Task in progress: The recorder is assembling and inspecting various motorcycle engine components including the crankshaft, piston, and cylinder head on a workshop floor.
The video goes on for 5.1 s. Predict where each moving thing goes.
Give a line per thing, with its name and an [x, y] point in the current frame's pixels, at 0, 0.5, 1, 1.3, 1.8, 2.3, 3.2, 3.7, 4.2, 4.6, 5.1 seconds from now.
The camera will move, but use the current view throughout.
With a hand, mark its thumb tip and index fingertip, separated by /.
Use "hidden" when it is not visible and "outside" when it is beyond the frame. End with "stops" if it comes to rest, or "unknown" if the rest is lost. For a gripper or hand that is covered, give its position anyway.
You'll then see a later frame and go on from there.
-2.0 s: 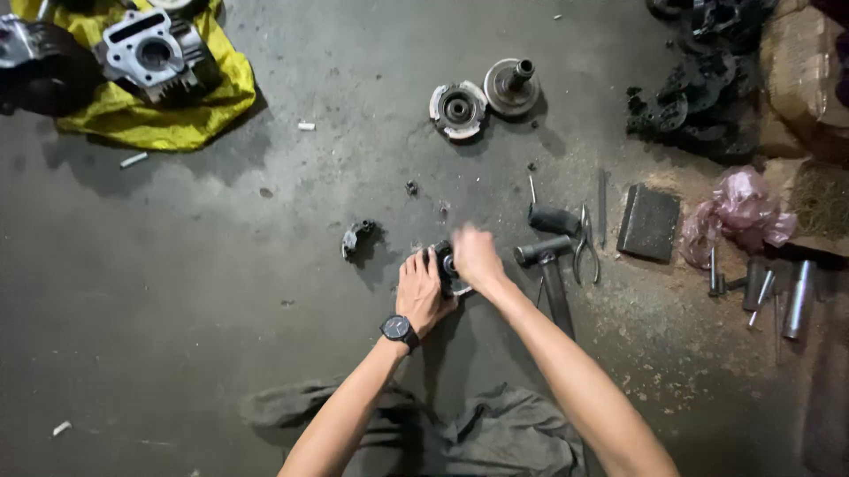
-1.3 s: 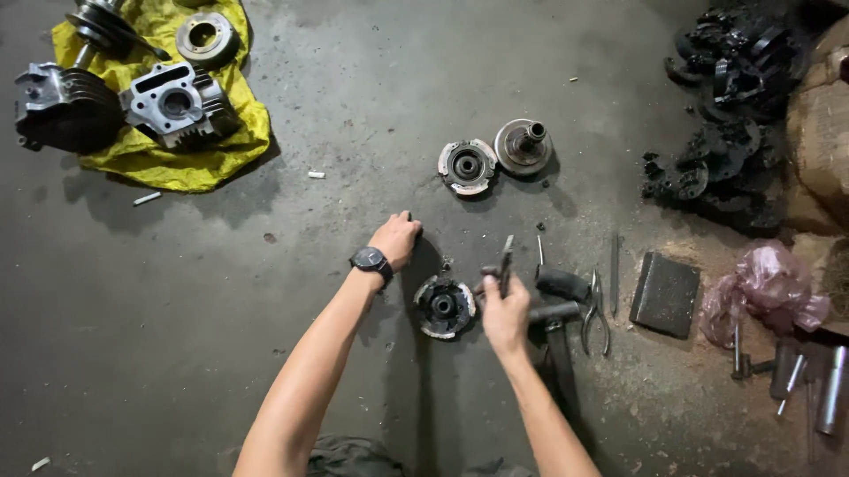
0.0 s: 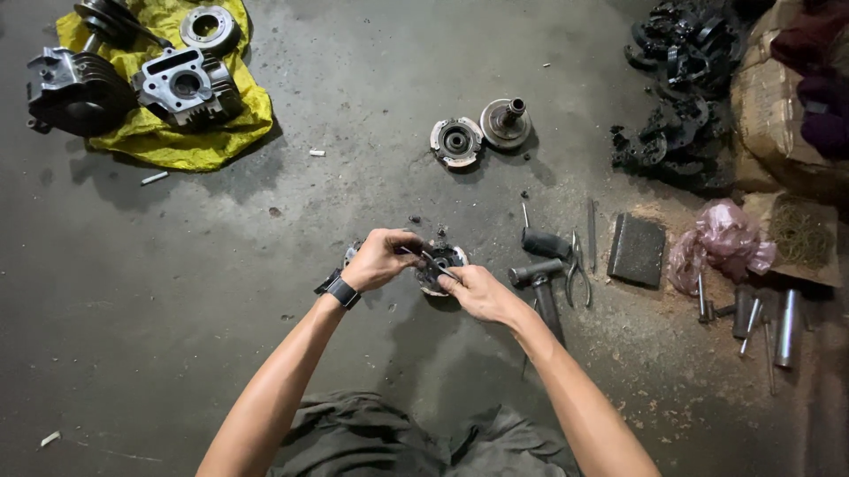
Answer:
dark slip-joint pliers: [439, 266] [442, 269] [440, 279] [444, 281] [487, 268] [471, 280] [488, 262] [453, 275] [445, 294] stops
small black rubber damper: [423, 252] [428, 254] [429, 264] [435, 265] [427, 266] hidden hidden hidden hidden hidden hidden
small black rubber damper: [415, 220] [415, 220] [415, 220] [415, 220] [415, 220] [415, 220] [411, 207] [417, 232] [432, 279] stops
left hand: [420, 262]/[427, 250] [423, 265]/[428, 247] [425, 276]/[431, 259] [431, 268]/[434, 256] [428, 270]/[425, 262] [442, 282]/[441, 267] [413, 232]/[420, 204] [412, 237]/[417, 225] [430, 285]/[437, 275] [434, 290]/[441, 276] [437, 293]/[444, 282]
right hand: [439, 281]/[443, 281] [438, 280]/[446, 285] [433, 297]/[440, 291] [436, 294]/[439, 302] [483, 273]/[476, 283] [468, 285]/[462, 293] [486, 252]/[479, 262] [451, 287]/[450, 298] [441, 303]/[440, 314] [445, 312]/[449, 307] [445, 310]/[449, 310]

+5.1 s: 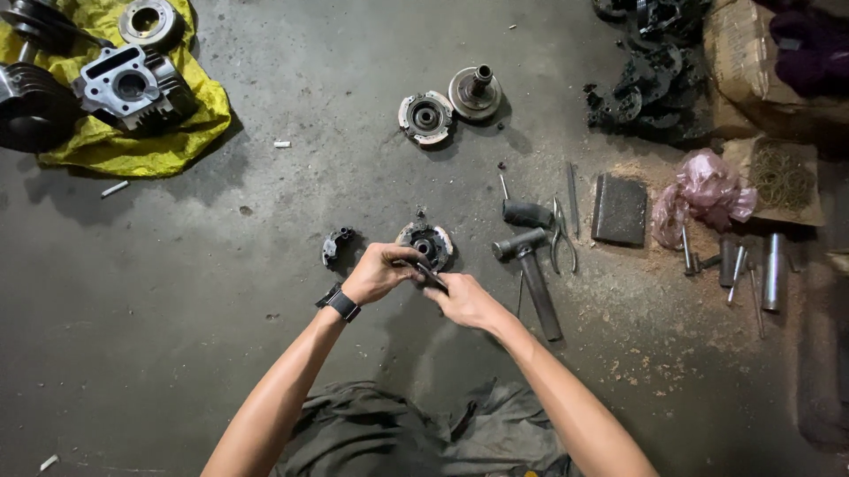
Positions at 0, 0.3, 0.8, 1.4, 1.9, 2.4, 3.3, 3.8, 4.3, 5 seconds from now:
round centrifugal clutch assembly: [424, 248] [424, 248] [424, 248] [424, 248] [411, 259] [416, 251] [416, 251] [416, 246] [417, 259] [417, 259]
dark slip-joint pliers: [431, 277] [430, 282] [433, 279] [442, 232] [455, 258] [451, 264] [446, 275] [436, 272] [465, 226] [422, 255]
small black rubber damper: [417, 264] [418, 270] [409, 246] [393, 267] [412, 258] [429, 270] hidden hidden hidden hidden
small black rubber damper: [421, 215] [421, 215] [421, 215] [421, 215] [421, 215] [421, 215] [421, 215] [421, 215] [412, 220] [399, 229]
left hand: [418, 275]/[424, 263] [419, 279]/[426, 267] [404, 252]/[404, 242] [388, 276]/[383, 269] [413, 261]/[409, 250] [424, 275]/[422, 265] [417, 273]/[415, 260] [420, 274]/[419, 259] [413, 218]/[412, 215] [395, 239]/[400, 226]
right hand: [429, 291]/[434, 291] [423, 297]/[425, 283] [429, 282]/[426, 280] [440, 235]/[444, 219] [446, 268]/[439, 271] [438, 272]/[437, 271] [439, 276]/[437, 284] [442, 268]/[445, 278] [455, 232]/[454, 240] [420, 264]/[425, 278]

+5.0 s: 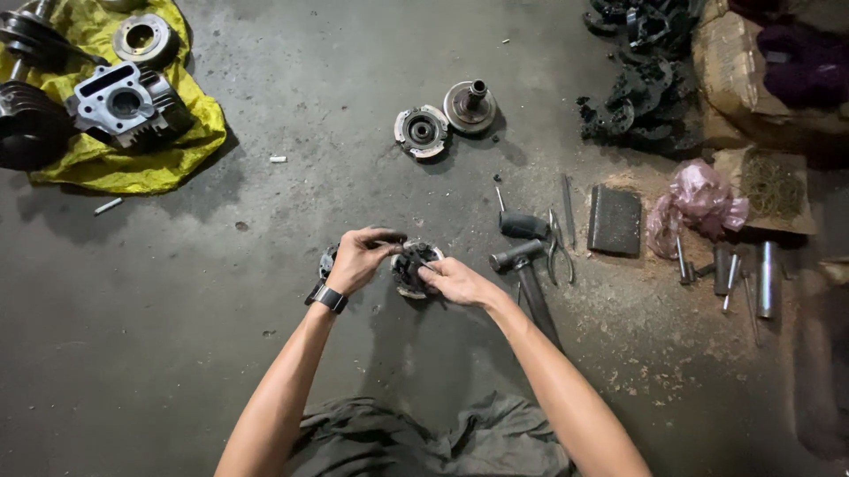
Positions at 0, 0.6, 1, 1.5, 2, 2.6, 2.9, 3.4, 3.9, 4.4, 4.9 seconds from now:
dark slip-joint pliers: [423, 264] [426, 266] [429, 268] [446, 268] [443, 240] [444, 238] [456, 233] [453, 268] [456, 274] [455, 263] [452, 260]
small black rubber damper: [401, 238] [410, 251] [413, 255] [398, 233] [423, 253] [427, 255] hidden hidden hidden hidden hidden
left hand: [397, 249]/[401, 236] [407, 260]/[412, 252] [414, 265]/[418, 256] [395, 241]/[400, 231] [417, 260]/[417, 252] [419, 264]/[419, 255] [396, 278]/[394, 272] [400, 253]/[395, 246] [423, 275]/[418, 262] [430, 278]/[426, 263] [432, 276]/[426, 262]
right hand: [422, 272]/[426, 286] [420, 280]/[428, 280] [424, 286]/[432, 280] [437, 273]/[436, 278] [433, 257]/[436, 249] [438, 255]/[440, 253] [450, 244]/[458, 247] [449, 277]/[443, 278] [451, 283]/[449, 289] [450, 270]/[449, 284] [451, 267]/[458, 277]

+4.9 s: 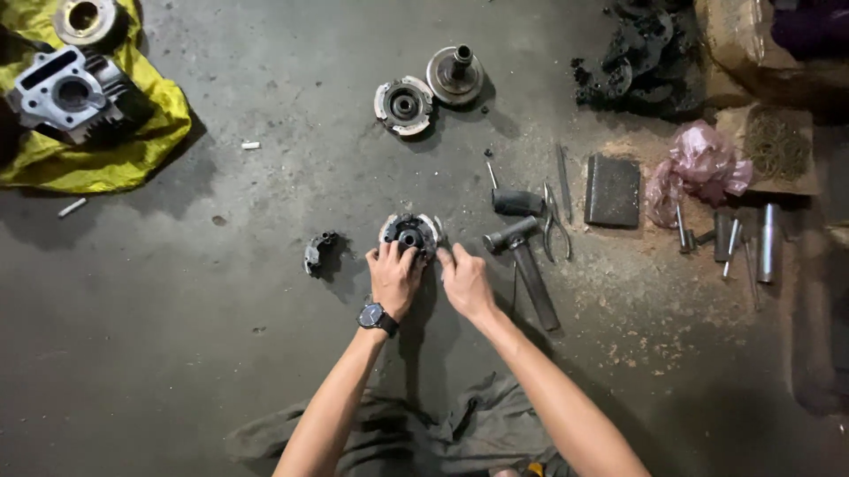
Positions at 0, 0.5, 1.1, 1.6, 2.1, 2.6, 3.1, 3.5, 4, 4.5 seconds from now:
round centrifugal clutch assembly: [409, 241] [410, 240] [416, 258] [415, 257] [418, 262] [419, 261] [422, 265] [428, 279] [426, 268] [424, 268]
dark slip-joint pliers: [444, 246] [470, 241] stops
thin metal hook tool: [513, 289] [519, 274] [419, 268] [401, 240] [397, 267] [398, 267] [389, 264] [425, 269] [471, 275] [449, 278]
left hand: [424, 262]/[416, 247] [406, 266]/[389, 229] [415, 294]/[401, 226] [390, 274]/[376, 247] [401, 265]/[390, 242] [402, 264]/[392, 249] [404, 265]/[393, 253] [403, 247]/[400, 246] [369, 281]/[373, 263] [428, 287]/[397, 257]
right hand: [443, 251]/[451, 261] [502, 289]/[513, 293] [450, 266]/[450, 254] [435, 242]/[441, 239] [431, 282]/[435, 277] [430, 278]/[431, 280] [427, 266]/[426, 263] [390, 253]/[393, 250] [500, 272]/[501, 263] [467, 268]/[472, 263]

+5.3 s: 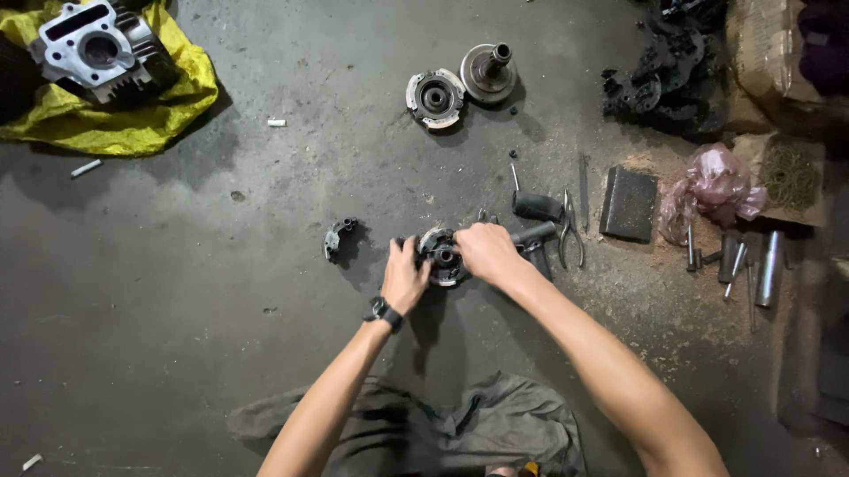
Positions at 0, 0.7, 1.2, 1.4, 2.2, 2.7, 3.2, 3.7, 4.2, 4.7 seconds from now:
round centrifugal clutch assembly: [443, 256] [444, 254] [444, 255] [443, 257] [444, 277] [449, 267] [445, 248] stops
thin metal hook tool: [454, 244] [442, 258] [440, 265] [436, 266] [468, 249] [490, 236] [463, 240] [451, 234] [443, 256] [441, 253]
left hand: [428, 261]/[410, 233] [427, 261]/[415, 243] [426, 260]/[416, 243] [426, 260]/[416, 241] [425, 247]/[425, 247] [438, 279]/[441, 234] [446, 283]/[415, 252] [433, 273]/[412, 247] [429, 252]/[424, 228] [427, 247]/[421, 233]
right hand: [458, 250]/[467, 248] [458, 261]/[465, 262] [449, 271]/[450, 284] [445, 273]/[447, 281] [419, 251]/[420, 247] [497, 246]/[502, 241] [467, 243]/[473, 243] [464, 240]/[469, 238] [451, 269]/[451, 270] [448, 258]/[450, 261]

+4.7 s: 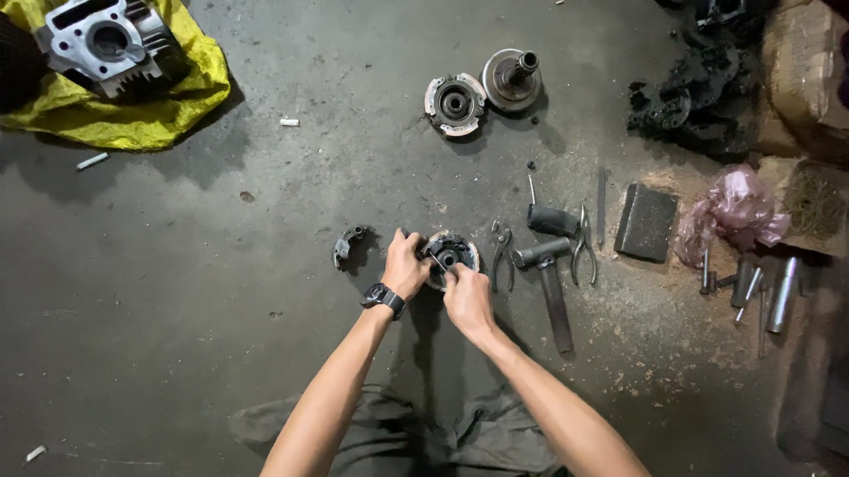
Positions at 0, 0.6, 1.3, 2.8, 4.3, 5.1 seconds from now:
round centrifugal clutch assembly: [450, 260] [449, 273] [451, 268] [497, 391] [496, 415] [500, 425]
thin metal hook tool: [442, 266] [475, 250] [519, 228] hidden [546, 348] [546, 348]
left hand: [428, 258]/[422, 243] [433, 244]/[426, 238] [455, 310]/[445, 233] [470, 421]/[542, 441] outside/[505, 381] outside/[512, 407]
right hand: [449, 272]/[450, 275] [418, 243]/[417, 237] [481, 258]/[484, 241] [568, 379]/[487, 307] [545, 392]/[473, 360] [561, 400]/[478, 359]

